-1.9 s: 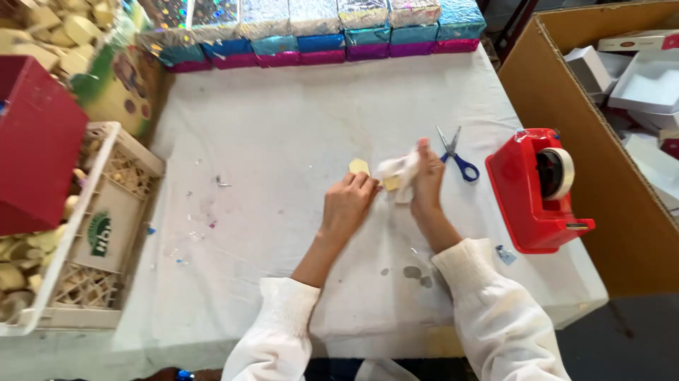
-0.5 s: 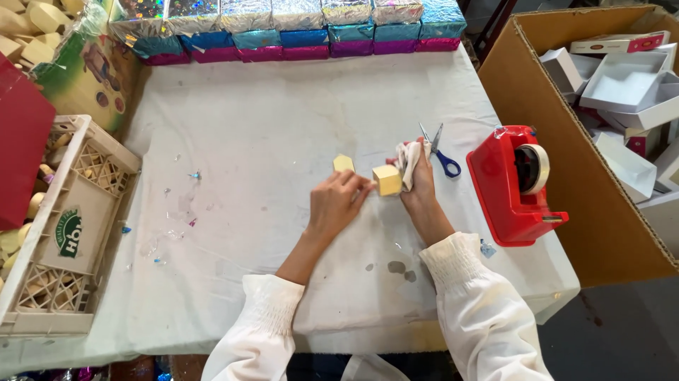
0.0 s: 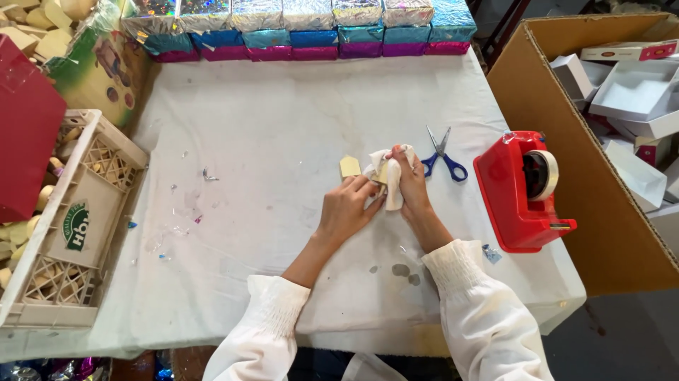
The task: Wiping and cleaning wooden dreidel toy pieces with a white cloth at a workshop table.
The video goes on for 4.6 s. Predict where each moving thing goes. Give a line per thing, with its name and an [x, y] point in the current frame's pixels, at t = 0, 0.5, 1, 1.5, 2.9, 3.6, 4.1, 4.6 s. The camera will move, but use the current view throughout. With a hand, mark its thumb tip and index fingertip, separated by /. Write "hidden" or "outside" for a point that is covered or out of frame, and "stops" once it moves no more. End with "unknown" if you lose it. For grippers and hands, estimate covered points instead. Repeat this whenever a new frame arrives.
white cloth: [390, 174] [389, 166] [407, 171] [390, 175] [396, 175] [373, 179] [388, 178] [389, 177]
pale wooden dreidel: [383, 173] [377, 168] [387, 184] [385, 166] [380, 174] [371, 156] [379, 173] [377, 179]
left hand: [382, 196]/[375, 193] [365, 174]/[358, 170] [380, 187]/[372, 185] [380, 196]/[381, 180] [378, 191]/[377, 162] [369, 181]/[373, 161] [371, 181]/[373, 160] [380, 193]/[371, 158]
right hand: [399, 147]/[392, 155] [402, 144]/[387, 145] [417, 139]/[411, 155] [394, 153]/[388, 140] [398, 150]/[388, 153] [382, 157]/[368, 149] [403, 148]/[380, 157] [395, 152]/[385, 172]

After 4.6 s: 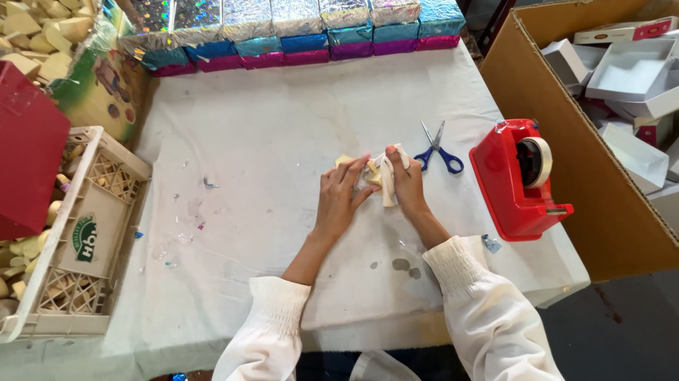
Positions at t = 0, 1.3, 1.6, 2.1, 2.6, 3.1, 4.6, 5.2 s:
white cloth: [387, 173] [386, 166] [381, 168] [386, 181] [396, 172] [386, 175] [393, 178] [374, 176]
pale wooden dreidel: [375, 175] [374, 166] [374, 169] [372, 171] [379, 182] [375, 167] [378, 175] [366, 157]
left hand: [378, 189]/[368, 154] [365, 176]/[360, 169] [371, 182]/[364, 173] [361, 175]/[361, 166] [368, 180]/[366, 171] [362, 173]/[359, 166] [382, 191]/[376, 163] [361, 174]/[349, 162]
right hand: [392, 147]/[383, 168] [398, 142]/[378, 146] [393, 147]/[370, 153] [389, 149]/[375, 156] [403, 143]/[395, 151] [399, 145]/[377, 153] [397, 150]/[385, 158] [376, 160]/[371, 148]

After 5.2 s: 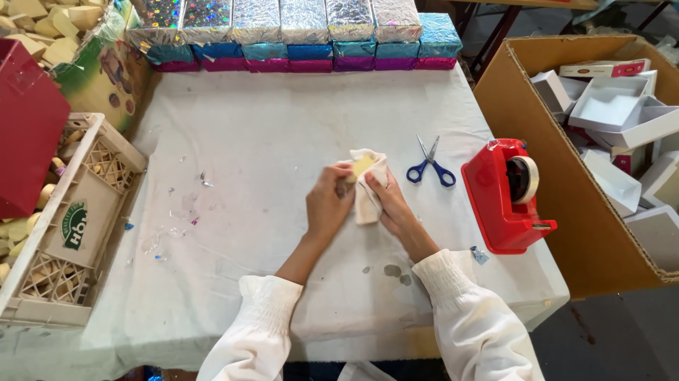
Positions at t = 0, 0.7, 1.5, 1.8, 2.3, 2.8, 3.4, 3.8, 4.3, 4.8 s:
white cloth: [368, 186] [371, 192] [387, 184] [377, 185] [383, 185] [391, 186] [372, 187] [378, 189] [382, 190] [382, 185]
pale wooden dreidel: [362, 167] [360, 193] [378, 182] [370, 169] [372, 182] [381, 189] [360, 174] [367, 183] [368, 186] [371, 181]
left hand: [357, 183]/[345, 171] [353, 175]/[348, 158] [361, 186]/[366, 178] [356, 177]/[353, 172] [369, 191]/[365, 184] [368, 192]/[366, 186] [359, 181]/[351, 181] [365, 189]/[359, 183] [364, 188]/[353, 188] [370, 190]/[358, 194]
right hand: [371, 171]/[366, 159] [378, 166]/[357, 177] [388, 161]/[381, 162] [378, 167]/[371, 159] [395, 160]/[380, 169] [400, 158]/[393, 165] [372, 167]/[365, 159] [392, 161]/[372, 171] [390, 162]/[379, 171] [388, 159]/[379, 167]

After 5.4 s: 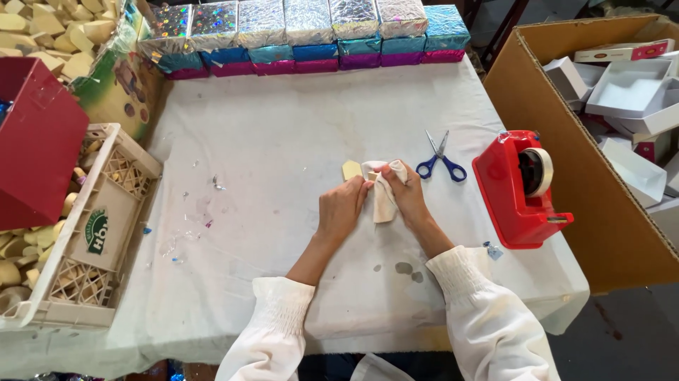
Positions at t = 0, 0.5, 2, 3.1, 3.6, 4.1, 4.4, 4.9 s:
white cloth: [384, 188] [405, 180] [407, 178] [409, 186] [404, 184] [389, 172] [382, 180] [389, 184]
pale wooden dreidel: [375, 177] [388, 171] [392, 190] [397, 196] [354, 155] [319, 164] [317, 174] [297, 169]
left hand: [370, 182]/[359, 193] [368, 181]/[366, 180] [385, 192]/[379, 194] [387, 198]/[380, 195] [336, 161]/[335, 156] [307, 153]/[306, 148] [314, 157]/[312, 148] [356, 184]/[349, 184]
right hand: [385, 165]/[377, 172] [425, 148]/[401, 153] [434, 151]/[412, 167] [421, 155]/[411, 167] [420, 153]/[410, 165] [371, 182]/[391, 165] [366, 199]/[386, 157] [382, 200]/[386, 185]

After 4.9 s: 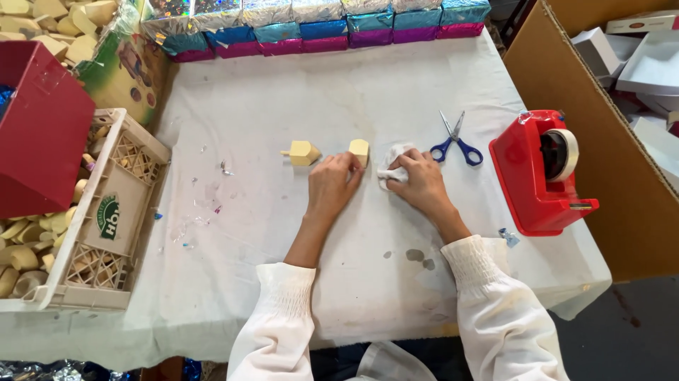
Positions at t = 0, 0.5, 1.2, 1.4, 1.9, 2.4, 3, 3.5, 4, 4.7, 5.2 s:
white cloth: [396, 167] [393, 165] [401, 154] [393, 164] [411, 153] [401, 167] [416, 154] [402, 165] [398, 169] [397, 173] [407, 168]
pale wooden dreidel: [359, 151] [382, 168] [390, 161] [383, 167] [392, 165] [398, 170] [383, 158] [396, 171] [386, 164] [387, 160] [393, 167]
left hand: [361, 168]/[354, 168] [369, 166]/[357, 160] [373, 164]/[367, 162] [367, 165]/[363, 164] [370, 167]/[368, 167] [385, 176]/[382, 172] [368, 163]/[360, 158] [386, 178]/[386, 167] [376, 165]/[367, 162] [378, 167]/[368, 166] [372, 168]/[370, 176]
right hand: [388, 184]/[392, 168] [395, 150]/[386, 151] [409, 138]/[398, 133] [389, 151]/[386, 151] [432, 132]/[408, 130] [412, 141]/[403, 155] [443, 141]/[414, 138] [415, 138]/[402, 150] [398, 151]/[395, 156] [402, 149]/[387, 143] [417, 142]/[407, 152]

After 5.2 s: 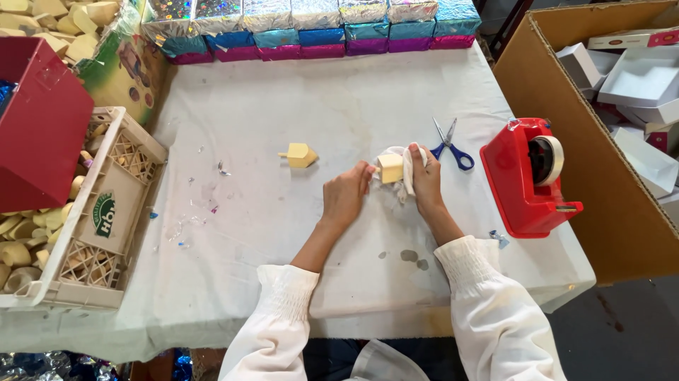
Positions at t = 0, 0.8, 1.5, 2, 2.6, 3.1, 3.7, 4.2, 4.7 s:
white cloth: [404, 169] [419, 160] [412, 163] [396, 170] [404, 156] [399, 169] [396, 175] [408, 165] [398, 176]
pale wooden dreidel: [390, 168] [401, 170] [403, 179] [389, 173] [393, 168] [394, 179] [386, 177] [391, 171] [390, 178]
left hand: [371, 168]/[368, 177] [381, 174]/[376, 172] [391, 182]/[386, 178] [379, 174]/[375, 167] [377, 173]/[374, 168] [389, 183]/[384, 179] [380, 176]/[372, 177] [375, 171]/[370, 176] [383, 177]/[375, 180]
right hand: [415, 145]/[404, 154] [449, 139]/[419, 136] [429, 139]/[418, 150] [402, 147]/[392, 153] [429, 131]/[403, 135] [409, 143]/[404, 155] [399, 153]/[393, 158] [430, 140]/[409, 146] [404, 151]/[398, 161]

